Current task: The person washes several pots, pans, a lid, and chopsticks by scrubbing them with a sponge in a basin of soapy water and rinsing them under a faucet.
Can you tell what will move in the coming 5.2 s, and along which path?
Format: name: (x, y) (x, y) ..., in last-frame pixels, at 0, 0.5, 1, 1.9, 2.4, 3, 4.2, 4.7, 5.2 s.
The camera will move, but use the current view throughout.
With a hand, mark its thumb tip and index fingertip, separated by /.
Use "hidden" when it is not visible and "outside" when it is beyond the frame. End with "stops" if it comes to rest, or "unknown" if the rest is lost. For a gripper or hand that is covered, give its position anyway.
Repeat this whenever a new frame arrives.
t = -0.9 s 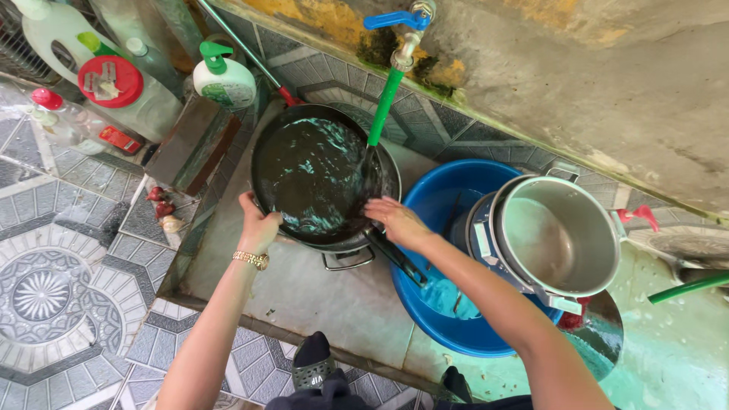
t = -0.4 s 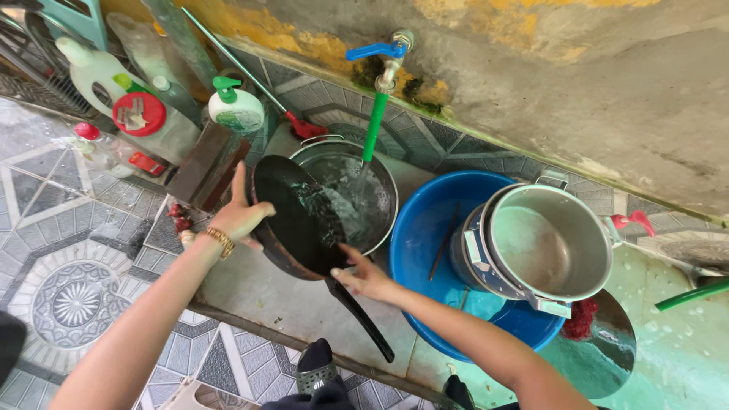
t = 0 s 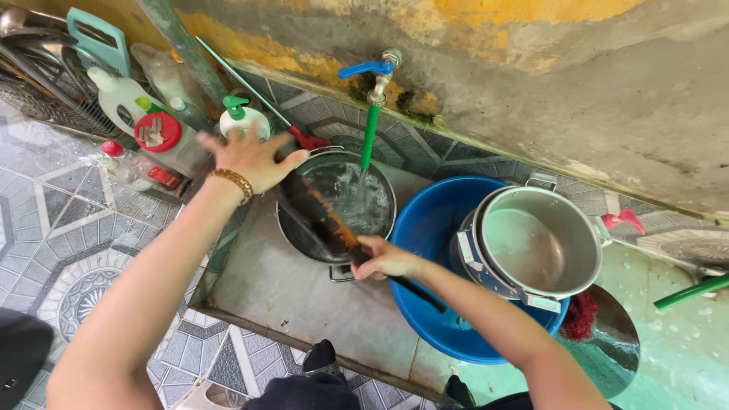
black frying pan: (320, 219) (363, 171) (570, 25) hidden hidden hidden hidden hidden hidden
left hand: (308, 162)/(287, 135) (337, 146)/(298, 152) outside unknown
right hand: (360, 275)/(349, 256) (505, 175)/(488, 98) (629, 196)/(597, 122) unknown

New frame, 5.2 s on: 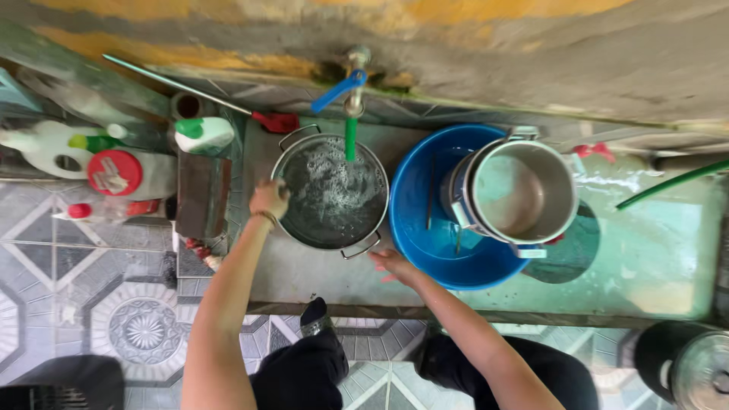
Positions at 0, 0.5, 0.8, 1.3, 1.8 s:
copper-colored two-handled pot: (330, 191) (321, 215) (312, 234) (285, 276) (299, 279)
left hand: (288, 192)/(283, 183) (295, 161)/(281, 152) (278, 183)/(275, 184) (202, 228)/(210, 233) (225, 216)/(242, 221)
right hand: (366, 252)/(370, 255) (367, 250)/(363, 262) (371, 256)/(373, 266) (348, 272)/(353, 285) (344, 272)/(340, 285)

